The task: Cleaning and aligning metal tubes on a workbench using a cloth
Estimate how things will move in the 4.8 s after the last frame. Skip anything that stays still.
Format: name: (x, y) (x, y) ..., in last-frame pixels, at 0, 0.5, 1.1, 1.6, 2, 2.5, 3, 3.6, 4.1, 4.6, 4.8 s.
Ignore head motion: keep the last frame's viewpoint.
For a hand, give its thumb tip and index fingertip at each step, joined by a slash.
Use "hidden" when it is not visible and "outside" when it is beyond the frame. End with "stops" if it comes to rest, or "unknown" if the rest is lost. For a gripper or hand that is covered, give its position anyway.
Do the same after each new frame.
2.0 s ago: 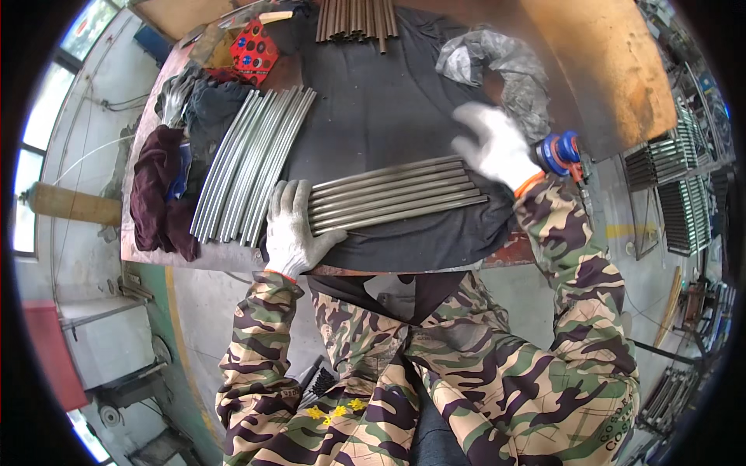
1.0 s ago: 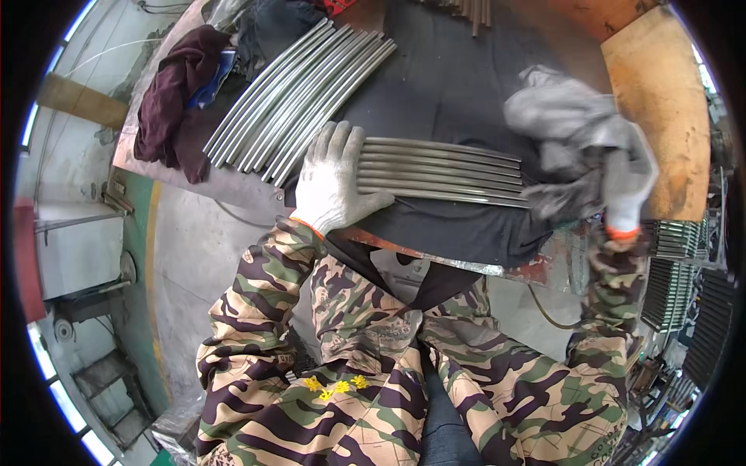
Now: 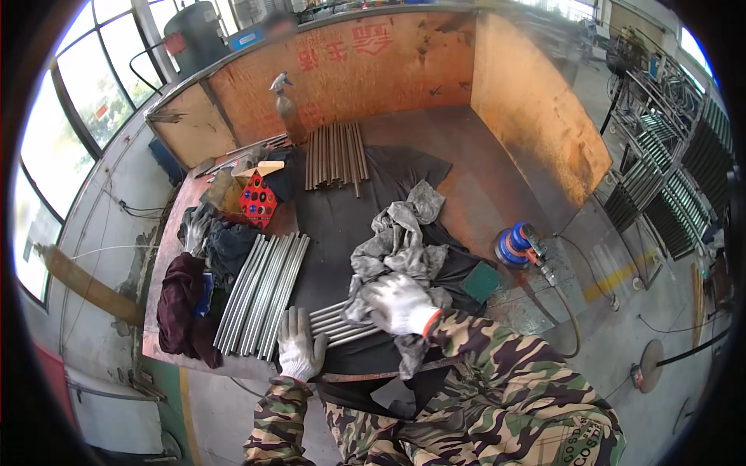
grey wiping rag: (396, 254) (431, 234) (441, 255) (414, 255) (442, 239) (405, 257) (429, 242) (384, 248) (374, 266) (425, 236) (437, 243)
bundle of shiny silver tubes: (350, 319) (372, 304) (367, 306) (357, 313) (375, 308) (354, 313) (372, 311) (361, 311) (324, 330) (371, 310) (368, 310)
left hand: (322, 337)/(300, 311) (327, 325)/(305, 297) (327, 318)/(310, 292) (325, 324)/(310, 296) (327, 321)/(312, 296) (327, 317)/(312, 297) (335, 326)/(311, 298) (333, 325)/(315, 298) (310, 339)/(291, 313) (330, 341)/(305, 306) (329, 342)/(308, 305)
right hand: (377, 312)/(367, 293) (456, 252)/(447, 247) (360, 312)/(352, 304) (394, 314)/(381, 296) (453, 278)/(442, 268) (355, 304)/(342, 285) (426, 277)/(414, 271) (371, 264)/(366, 261) (359, 323)/(343, 299) (435, 232)/(441, 217) (416, 255)/(419, 238)

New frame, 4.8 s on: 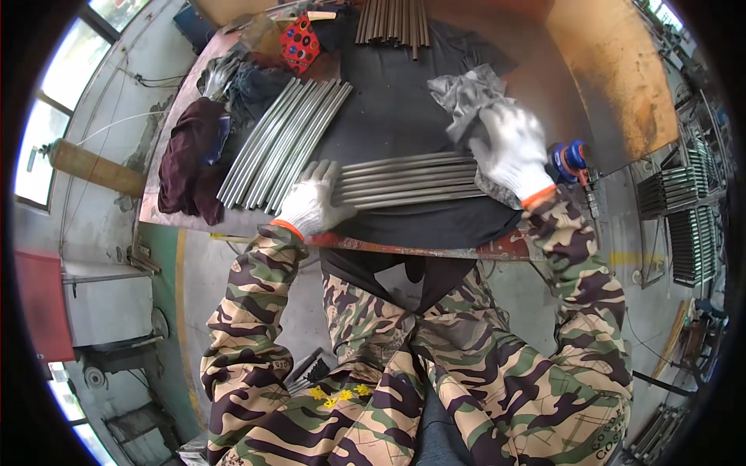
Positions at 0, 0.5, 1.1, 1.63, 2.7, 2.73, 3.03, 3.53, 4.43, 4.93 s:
grey wiping rag: (472, 107) (472, 107) (472, 107) (472, 107) (472, 107) (472, 107) (472, 107) (468, 112) (455, 109) (495, 117)
bundle of shiny silver tubes: (403, 181) (413, 179) (388, 175) (388, 183) (418, 139) (422, 131) (412, 112) (394, 108) (436, 58) (455, 215)
left hand: (350, 210)/(335, 162) (350, 213)/(339, 161) (324, 209)/(318, 160) (323, 208)/(315, 176) (367, 192)/(356, 176) (374, 185)/(363, 169) (393, 173)/(386, 154) (377, 187)/(372, 171) (429, 197)/(425, 185) (410, 302)/(409, 288)
right hand: (481, 128)/(489, 111) (558, 123)/(563, 117) (445, 193)/(440, 163) (440, 192)/(440, 173) (482, 71)/(486, 53) (480, 47)/(482, 33) (423, 24)/(428, 6) (458, 165)/(463, 130) (408, 155)/(430, 115) (504, 141)/(496, 129)

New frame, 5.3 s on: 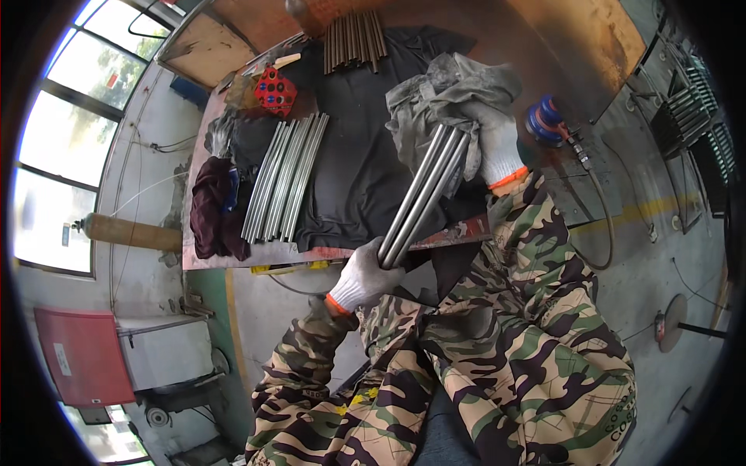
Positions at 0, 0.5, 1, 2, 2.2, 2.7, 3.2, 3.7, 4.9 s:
grey wiping rag: (449, 103) (468, 94) (408, 131) (443, 129) (449, 129) (465, 79) (434, 50) stops
bundle of shiny silver tubes: (423, 196) (424, 232) (422, 211) (263, 175) (272, 162) (264, 164) (258, 172) stops
left hand: (401, 277)/(402, 261) (394, 332)/(398, 317) (406, 300)/(404, 283) (256, 215)/(244, 219) (265, 199)/(245, 215) (265, 206)/(245, 200) (363, 188)/(351, 170) (380, 189)/(361, 166) (378, 194)/(361, 169)
right hand: (454, 120)/(447, 108) (545, 100)/(527, 97) (475, 123)/(453, 109) (472, 148)/(483, 117) (478, 150)/(489, 119) (509, 14)/(516, 3) (440, 37)/(450, 16) (370, 54)/(387, 45) (375, 55)/(389, 50)

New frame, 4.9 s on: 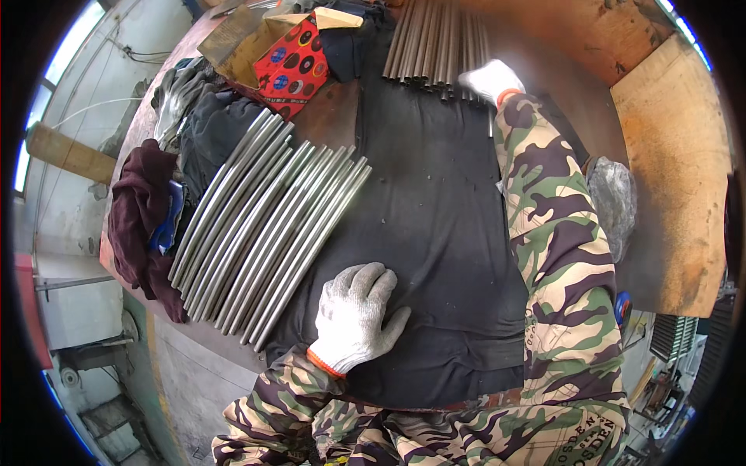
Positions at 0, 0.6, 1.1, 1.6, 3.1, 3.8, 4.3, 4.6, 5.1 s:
bundle of dark brown tubes: (473, 49) (470, 47) (494, 59) (542, 77) (452, 266) (399, 389) (452, 283) (483, 249) (476, 262)
single dark brown tube: hidden hidden hidden hidden hidden (456, 54) (455, 46) (552, 47) (531, 191)
left hand: (398, 312)/(390, 276) (393, 311)/(387, 276) (396, 307)/(387, 274) (397, 292)/(387, 264) (498, 320)/(497, 310) (466, 361)/(468, 347) (471, 314)/(466, 292) (488, 296)/(479, 281) (504, 294)/(507, 252)
right hand: (458, 78)/(473, 80) (462, 76)/(470, 80) (484, 80)/(482, 84) (532, 109)/(529, 113) (463, 319)/(446, 286) (449, 84)/(459, 88) (471, 67)/(468, 76) (527, 129)/(521, 127) (483, 263)/(475, 247)

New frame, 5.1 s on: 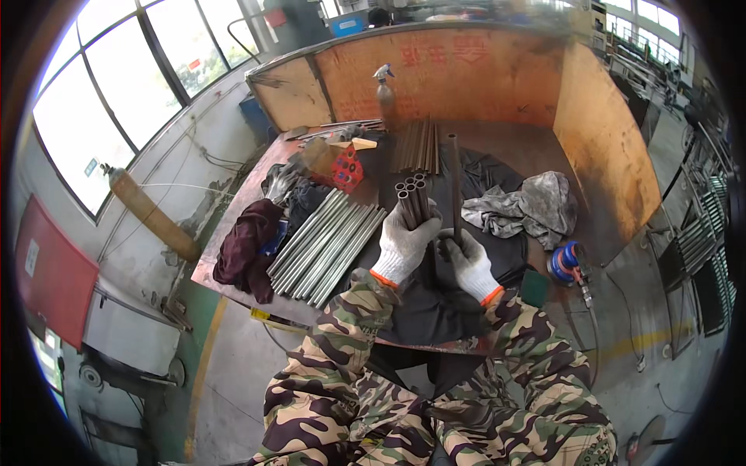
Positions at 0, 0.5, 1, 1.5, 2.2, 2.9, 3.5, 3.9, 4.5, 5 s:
bundle of dark brown tubes: (415, 210) (408, 218) (415, 209) (339, 194) (369, 304) (355, 325) (308, 244) (409, 235) (393, 272) (415, 285)
left hand: (434, 223)/(430, 206) (431, 221)/(420, 212) (439, 223)/(428, 210) (347, 181)/(346, 172) (363, 322)/(354, 311) (352, 345)/(340, 333) (333, 261)/(331, 246) (438, 244)/(430, 231) (356, 251)/(359, 247) (374, 277)/(370, 271)
right hand: (445, 241)/(439, 234) (425, 275)/(429, 245) (411, 277)/(424, 251) (467, 296)/(477, 259) (498, 327)/(509, 286) (502, 298)/(512, 262) (428, 311)/(431, 269) (414, 282)/(418, 263) (451, 298)/(446, 281) (479, 284)/(467, 269)

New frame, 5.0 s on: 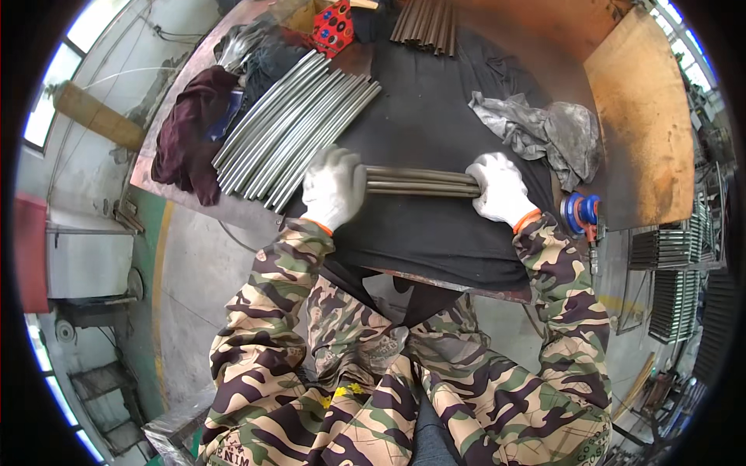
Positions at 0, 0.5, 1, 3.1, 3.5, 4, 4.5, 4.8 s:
bundle of dark brown tubes: (408, 182) (415, 184) (416, 184) (423, 181) (429, 176) (420, 177) (409, 171) (426, 172)
blue and orange air sander: (580, 213) (580, 213) (580, 213) (580, 213) (577, 208) (611, 203) (489, 188) (507, 185)
left hand: (357, 164)/(353, 156) (376, 185)/(361, 144) (383, 199)/(362, 147) (374, 199)/(376, 142) (386, 191)/(382, 138) (429, 179)/(419, 139) (437, 171)/(423, 134) (437, 164)/(419, 128)
right hand: (481, 196)/(471, 174) (468, 209)/(477, 159) (464, 207)/(479, 160) (518, 160)/(506, 151) (586, 183)/(596, 172) (614, 183)/(616, 183) (489, 168)/(496, 161) (488, 161)/(495, 151)

